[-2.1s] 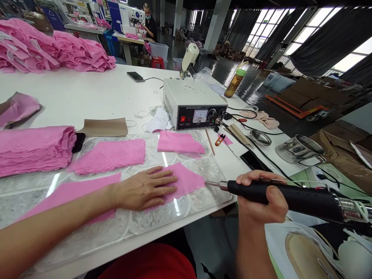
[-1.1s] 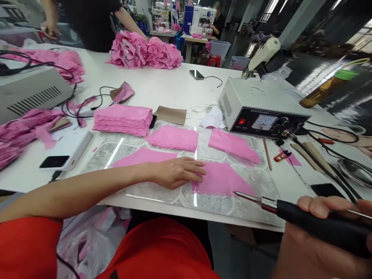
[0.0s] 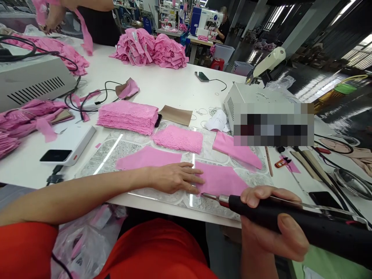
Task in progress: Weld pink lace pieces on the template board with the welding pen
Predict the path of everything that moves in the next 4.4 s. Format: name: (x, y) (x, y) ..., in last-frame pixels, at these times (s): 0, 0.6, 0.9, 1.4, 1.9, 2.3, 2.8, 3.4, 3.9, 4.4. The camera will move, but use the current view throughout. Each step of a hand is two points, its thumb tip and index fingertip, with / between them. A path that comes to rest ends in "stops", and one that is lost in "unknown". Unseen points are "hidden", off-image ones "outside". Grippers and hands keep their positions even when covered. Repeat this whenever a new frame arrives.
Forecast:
black ultrasonic welding pen: (320, 229) (315, 229) (308, 225) (305, 225) (317, 231) (284, 224) (251, 197) (254, 197) (247, 195) (242, 194)
left hand: (184, 185)/(198, 197) (184, 186)/(201, 196) (184, 186)/(201, 195) (184, 186)/(200, 195) (183, 177)/(198, 182) (158, 183)/(171, 178) (157, 185)/(170, 177) stops
right hand: (281, 217)/(276, 194) (277, 217)/(272, 196) (273, 215)/(268, 194) (268, 214)/(265, 199) (285, 219)/(278, 201) (261, 214)/(256, 195) (229, 188)/(226, 175) (231, 189)/(228, 174) (225, 186)/(222, 173) (217, 184)/(216, 177)

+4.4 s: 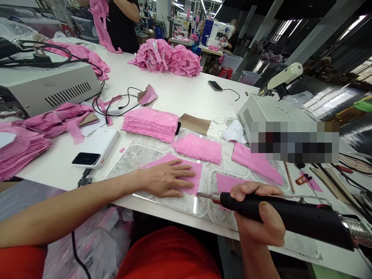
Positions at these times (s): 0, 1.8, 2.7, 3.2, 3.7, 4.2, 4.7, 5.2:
black ultrasonic welding pen: (296, 217) hidden (282, 210) (296, 216) (289, 216) (300, 228) (318, 227) (315, 226)
left hand: (182, 197)/(194, 187) (143, 177)/(147, 179) (126, 178)/(146, 184) (129, 178)/(148, 182) (130, 176)/(149, 180) (182, 177)/(190, 178) (197, 181)/(204, 178) (197, 182)/(204, 177)

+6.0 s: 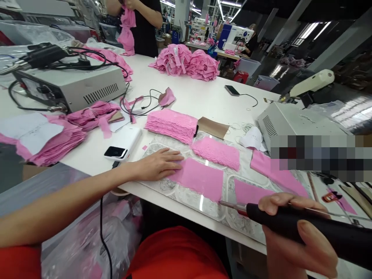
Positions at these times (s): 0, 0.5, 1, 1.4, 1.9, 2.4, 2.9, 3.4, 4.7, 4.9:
black ultrasonic welding pen: (331, 234) (295, 214) (262, 196) (217, 185) (214, 181) (215, 179) (253, 155) (251, 154) (250, 155) (249, 156)
left hand: (174, 172)/(182, 170) (150, 168)/(169, 174) (151, 168)/(169, 174) (152, 170)/(169, 176) (153, 170)/(169, 176) (150, 170)/(169, 175) (168, 173)/(178, 172) (182, 176)/(188, 171) (172, 178)/(180, 172) (157, 181)/(166, 174)

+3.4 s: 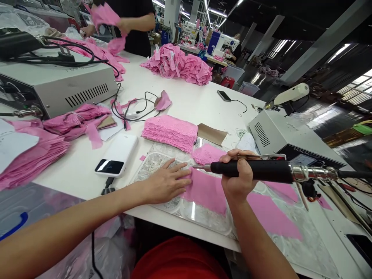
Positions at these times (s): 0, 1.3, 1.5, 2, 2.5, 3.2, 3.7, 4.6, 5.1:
black ultrasonic welding pen: (265, 170) (265, 171) (265, 173) (255, 174) (254, 175) (252, 175) (247, 176) (236, 174) (289, 179)
left hand: (186, 190)/(191, 183) (176, 192)/(184, 184) (160, 198)/(169, 188) (159, 205)/(171, 197) (158, 206)/(171, 198) (157, 208)/(170, 199) (158, 208)/(169, 199) (154, 205)/(170, 199) (180, 188)/(190, 181)
right hand: (239, 160)/(241, 155) (239, 161)/(241, 157) (236, 164)/(238, 159) (229, 165)/(230, 161) (227, 166)/(229, 161) (225, 168)/(226, 164) (219, 170)/(221, 165) (209, 168)/(212, 165) (260, 166)/(262, 164)

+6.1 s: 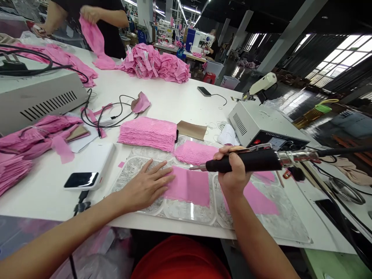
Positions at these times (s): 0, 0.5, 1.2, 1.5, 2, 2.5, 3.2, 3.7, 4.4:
black ultrasonic welding pen: (256, 160) (262, 163) (295, 171) (296, 175) (289, 174) (294, 175) (291, 173) (286, 172) (304, 180)
left hand: (166, 187)/(176, 177) (165, 187)/(176, 176) (192, 188)/(198, 184) (204, 189)/(207, 182) (203, 189)/(208, 182) (203, 190)/(209, 183) (202, 190)/(209, 182) (202, 189)/(210, 182) (203, 189)/(210, 185)
right hand: (230, 154)/(231, 152) (237, 157)/(239, 155) (266, 162)/(266, 159) (268, 164)/(268, 161) (261, 163)/(261, 161) (263, 164)/(265, 161) (263, 163)/(264, 160) (258, 163)/(261, 162) (272, 171)/(271, 168)

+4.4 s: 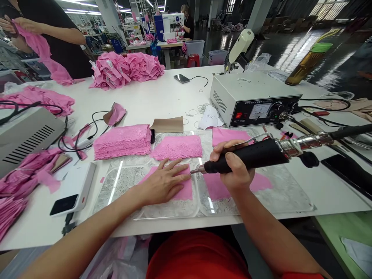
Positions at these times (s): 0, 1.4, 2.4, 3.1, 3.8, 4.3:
black ultrasonic welding pen: (259, 154) (258, 160) (265, 160) (256, 162) (283, 140) (272, 143)
left hand: (182, 185)/(191, 178) (182, 186)/(189, 177) (185, 192)/(189, 181) (186, 197)/(190, 181) (211, 199)/(211, 182) (210, 198)/(212, 182)
right hand: (226, 153)/(228, 149) (227, 159)/(228, 153) (234, 163)/(233, 156) (228, 166)/(226, 161) (251, 141)/(252, 137) (242, 142)/(242, 137)

